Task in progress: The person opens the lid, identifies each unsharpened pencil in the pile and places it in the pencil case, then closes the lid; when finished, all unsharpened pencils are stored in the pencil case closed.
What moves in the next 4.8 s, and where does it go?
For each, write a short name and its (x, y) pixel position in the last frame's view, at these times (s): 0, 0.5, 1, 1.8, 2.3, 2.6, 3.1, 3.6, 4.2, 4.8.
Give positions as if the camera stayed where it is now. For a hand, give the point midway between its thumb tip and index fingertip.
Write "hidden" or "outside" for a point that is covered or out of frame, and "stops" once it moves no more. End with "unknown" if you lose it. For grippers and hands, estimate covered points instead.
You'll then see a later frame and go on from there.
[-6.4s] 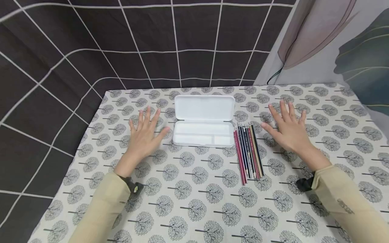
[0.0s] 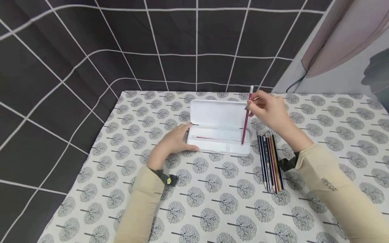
pinkish-red pencil: (247, 115) (231, 123) (218, 138) stops
dark blue pencil: hidden hidden hidden (264, 162) (264, 162) (264, 162) (264, 162) (262, 161) (264, 132) (241, 114)
right hand: (254, 100) (227, 116) (217, 138) (263, 143) (262, 141) (265, 140) (264, 140) (262, 141) (268, 117) (242, 106)

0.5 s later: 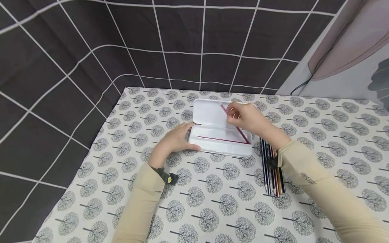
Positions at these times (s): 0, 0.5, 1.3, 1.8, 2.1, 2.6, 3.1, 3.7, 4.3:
pinkish-red pencil: (235, 124) (220, 139) stops
dark blue pencil: hidden hidden (267, 164) (267, 164) (267, 164) (267, 164) (265, 164) (268, 134) (245, 115)
right hand: (230, 117) (219, 138) (266, 145) (265, 143) (268, 143) (267, 143) (265, 143) (273, 119) (246, 107)

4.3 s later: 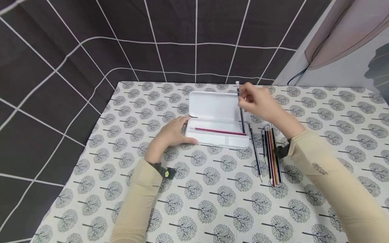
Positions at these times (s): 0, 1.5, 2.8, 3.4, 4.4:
dark blue pencil: (241, 108) (220, 128) stops
red striped pencil: (270, 158) (270, 158) (270, 157) (270, 129) (220, 120)
right hand: (243, 99) (271, 133) (272, 143) (275, 118) (226, 122)

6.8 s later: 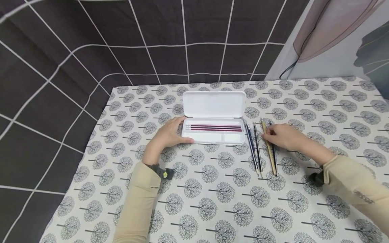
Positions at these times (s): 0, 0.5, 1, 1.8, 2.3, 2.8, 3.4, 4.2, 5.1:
gold pencil: (269, 146) (270, 115) (242, 99) (228, 108) (213, 121) stops
black pencil: (274, 150) (274, 150) (274, 150) (274, 150) (274, 150) (274, 150) (274, 150) (272, 148) (257, 95)
right hand: (270, 138) (273, 109) (245, 98) (228, 106) (216, 121) (215, 123) (238, 118) (277, 136) (263, 89)

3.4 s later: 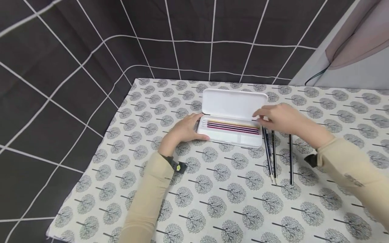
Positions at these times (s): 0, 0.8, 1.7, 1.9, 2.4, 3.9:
black pencil: (291, 156) (292, 155) (282, 98) (270, 96) (257, 104) (232, 120)
left hand: (210, 126) (210, 126) (210, 125) (210, 125) (210, 126) (204, 82)
right hand: (259, 121) (299, 143) (290, 93) (278, 90) (262, 99) (264, 83)

